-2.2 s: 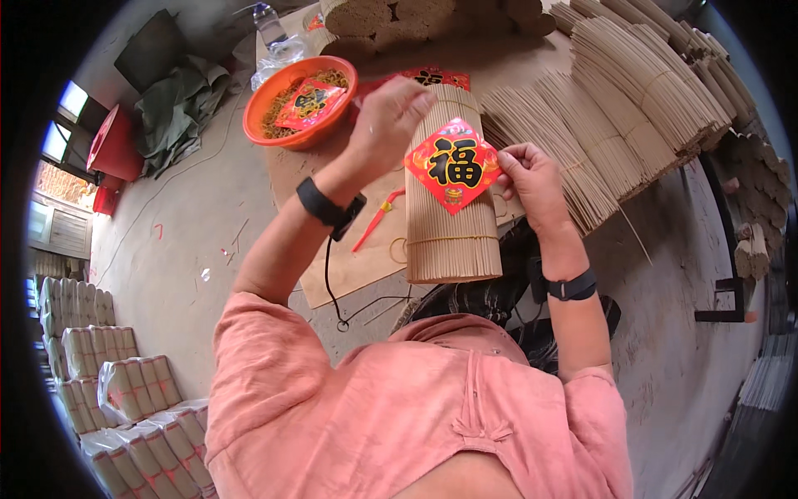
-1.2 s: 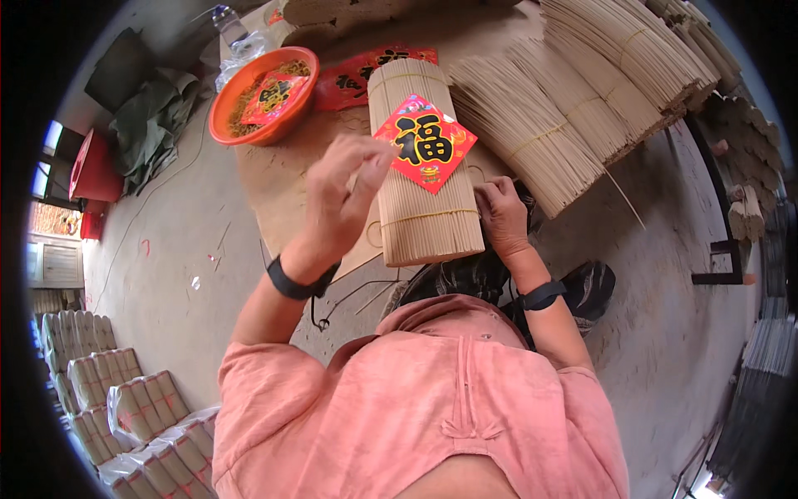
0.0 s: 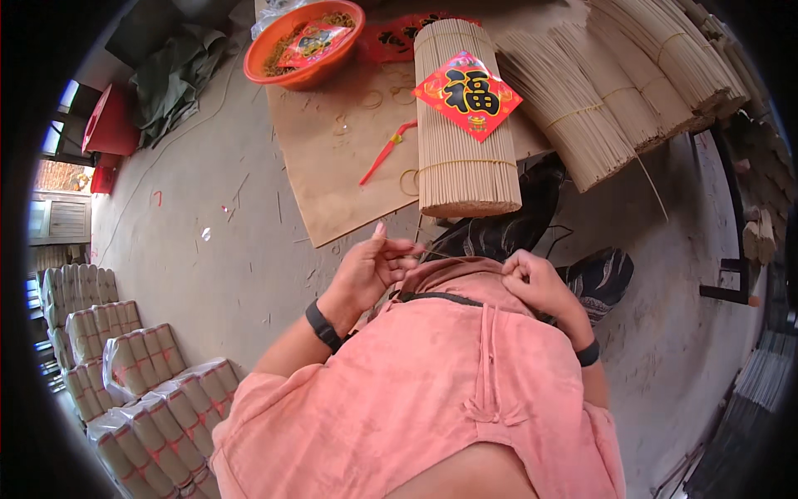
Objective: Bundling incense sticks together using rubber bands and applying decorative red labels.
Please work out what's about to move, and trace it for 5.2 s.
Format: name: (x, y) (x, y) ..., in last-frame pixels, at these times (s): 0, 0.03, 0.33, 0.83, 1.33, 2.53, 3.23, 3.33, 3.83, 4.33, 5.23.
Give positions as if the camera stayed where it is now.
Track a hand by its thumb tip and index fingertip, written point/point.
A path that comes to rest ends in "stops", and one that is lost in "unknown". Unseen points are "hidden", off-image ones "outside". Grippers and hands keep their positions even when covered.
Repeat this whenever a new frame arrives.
cylindrical banded incense bundle: (465, 115) (465, 115) (465, 115) (465, 115) (464, 116) (470, 142) stops
red diamond label: (468, 96) (468, 96) (468, 96) (468, 96) (466, 97) (477, 128) stops
yellow rubber band: (451, 257) (454, 256) (468, 244) (468, 212) (468, 206) (477, 133) stops
short incense stick fragment: hidden hidden hidden hidden hidden (497, 216) (497, 216) (498, 219) (547, 210) hidden hidden
left hand: (379, 224)/(403, 242) (383, 228)/(412, 244) (415, 232)/(433, 230) (410, 202)/(420, 185) (431, 166)/(450, 166) (427, 126)/(445, 143) (424, 139)/(439, 157) (422, 147)/(439, 160) (450, 154)/(448, 153) (455, 156)/(457, 155) (451, 161)/(459, 159)
right hand: (505, 280)/(508, 276) (506, 276)/(509, 272) (530, 225)/(519, 245) (547, 196)/(502, 192) (532, 166)/(487, 171) (550, 137)/(501, 162) (529, 192)/(527, 186) (513, 231)/(511, 211) (559, 210)/(562, 207) (505, 192)/(513, 199) (545, 320)/(550, 325)

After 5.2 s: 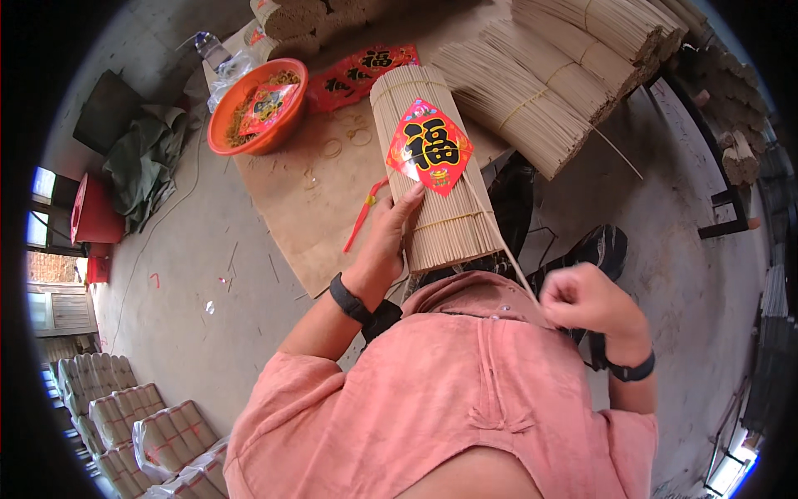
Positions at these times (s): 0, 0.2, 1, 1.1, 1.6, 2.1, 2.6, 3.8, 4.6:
cylindrical banded incense bundle: (433, 166) (431, 168) (427, 164) (429, 161) (430, 166) (412, 61) (378, 114) (306, 122) (432, 83)
red diamond label: (429, 147) (426, 149) (425, 152) (428, 148) (431, 155) (405, 39) (324, 107) (244, 134) (433, 65)
yellow rubber band: (430, 151) (429, 153) (425, 157) (427, 154) (422, 108) (414, 44) (377, 92) (304, 109) (430, 72)
thin red plastic strip: (364, 215) (364, 215) (364, 215) (364, 215) (388, 186) (420, 150) (464, 105) hidden hidden
single incense stick: (503, 243) (582, 233) hidden hidden hidden hidden hidden hidden hidden
left hand: (417, 186)/(426, 183) (415, 186)/(422, 185) (435, 235)/(433, 213) (425, 228)/(425, 217) (417, 155)/(433, 155) (356, 23)/(403, 29) (311, 111)/(369, 95) (227, 128)/(272, 106) (393, 77)/(425, 81)
right hand: (545, 311)/(552, 314) (617, 308)/(616, 310) (467, 227)/(465, 194) (485, 202)/(475, 188) (460, 142)/(435, 156) (478, 1)/(439, 32) (476, 82)/(454, 98) (368, 21)/(373, 40) (492, 82)/(447, 92)

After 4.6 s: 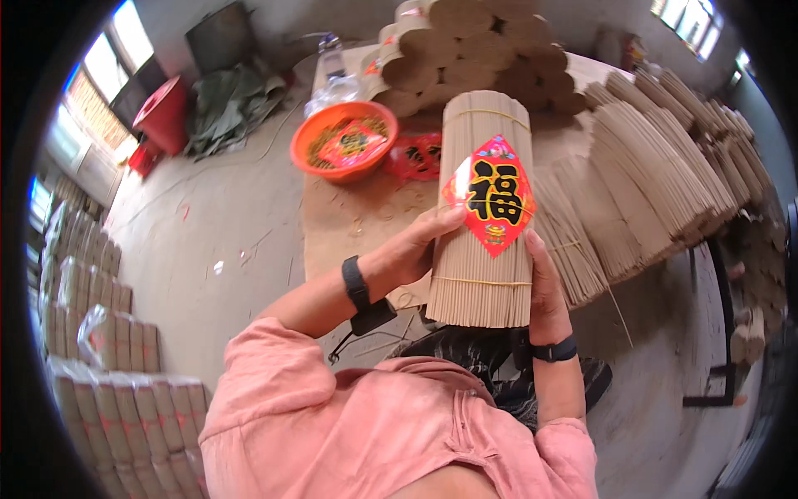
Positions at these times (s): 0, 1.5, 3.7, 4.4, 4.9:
orange plastic bowl: (344, 141) (336, 142) (531, 129) stops
pile of red labels: (418, 156) (418, 156) (475, 172) stops
loose yellow rubber bands: (404, 210) (404, 210) hidden (414, 214) (421, 256)
left hand: (456, 197)/(483, 203) (309, 178)/(312, 172) (461, 154)/(442, 146) (415, 173)/(418, 174) (372, 211)/(373, 208)

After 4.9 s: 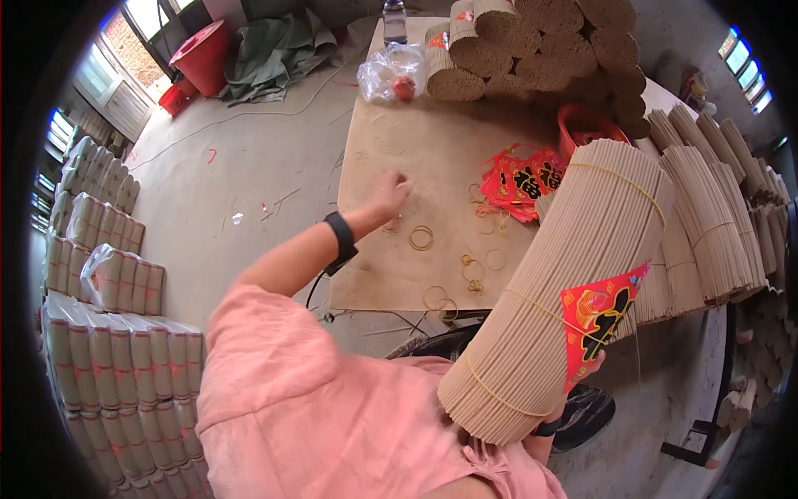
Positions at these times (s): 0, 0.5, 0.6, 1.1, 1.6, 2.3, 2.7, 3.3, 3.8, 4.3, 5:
cylindrical banded incense bundle: hidden (516, 254) (492, 230) (445, 139) (443, 131) (451, 132) stops
red diamond label: hidden (551, 260) (515, 226) (444, 113) (442, 108) (451, 108) stops
loose yellow rubber bands: (468, 262) (468, 262) (468, 262) (468, 262) (468, 262) (468, 262) (468, 262) (453, 258) (450, 255) (442, 235) (442, 235)
left hand: (413, 196)/(413, 192) (437, 200)/(445, 198) (436, 200)/(455, 191) (429, 121)/(445, 128) (424, 126)/(430, 138) (403, 162)/(407, 162) (472, 336)/(503, 315) (471, 248)/(495, 237) (456, 244)/(469, 230) (543, 291)/(542, 300) (563, 263)/(568, 278)

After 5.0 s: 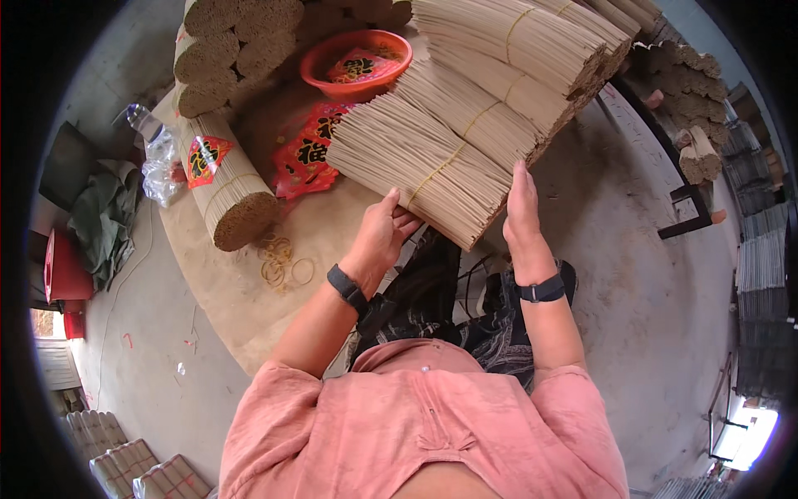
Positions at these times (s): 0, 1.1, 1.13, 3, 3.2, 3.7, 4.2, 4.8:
flared single-banded incense bundle: (509, 37) (513, 41) (514, 42) (351, 155) (346, 153) (348, 141) (359, 150) (382, 136)
left hand: (393, 189)/(414, 195) (426, 84)/(459, 104) (435, 75)/(467, 99) (249, 222)/(280, 174) (244, 216)/(275, 165) (240, 197)/(283, 149) (249, 198)/(288, 156) (273, 196)/(295, 148)
right hand: (527, 164)/(514, 162) (540, 8)/(552, 20) (540, 11)/(553, 24) (380, 158)/(373, 135) (372, 178)/(367, 148) (389, 161)/(373, 140) (430, 132)/(383, 127) (391, 162)/(387, 137)

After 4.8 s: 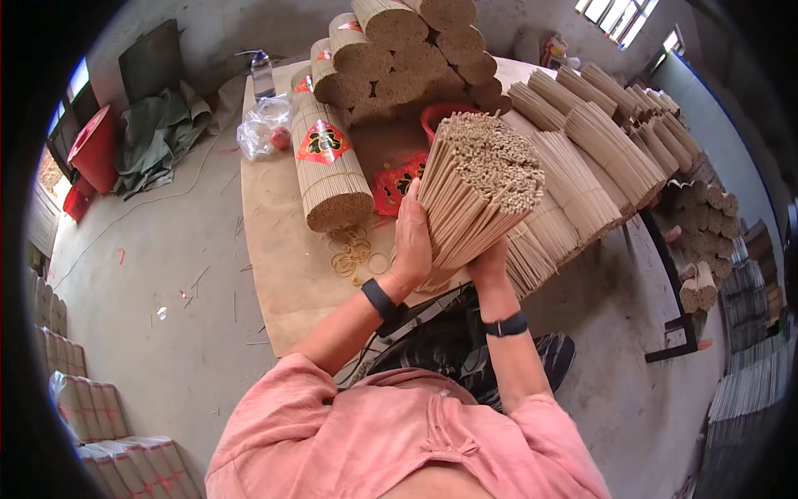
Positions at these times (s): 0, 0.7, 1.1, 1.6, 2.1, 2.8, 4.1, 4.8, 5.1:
flared single-banded incense bundle: (474, 197) (474, 201) (459, 199) (445, 201) (446, 201) (451, 201) (448, 214) (452, 202) (452, 203)
left hand: (400, 199)/(415, 176) (419, 208)/(417, 179) (393, 207)/(406, 183) (362, 203)/(394, 191) (377, 197)/(408, 180) (385, 196)/(417, 181) (388, 193)/(415, 178) (381, 196)/(417, 181) (383, 189)/(419, 185)
right hand: (476, 218)/(475, 199) (490, 220)/(480, 203) (485, 211)/(481, 188) (555, 198)/(523, 160) (497, 183)/(490, 128) (493, 139)/(481, 119) (390, 194)/(426, 128) (503, 141)/(501, 119) (488, 144)/(495, 141)

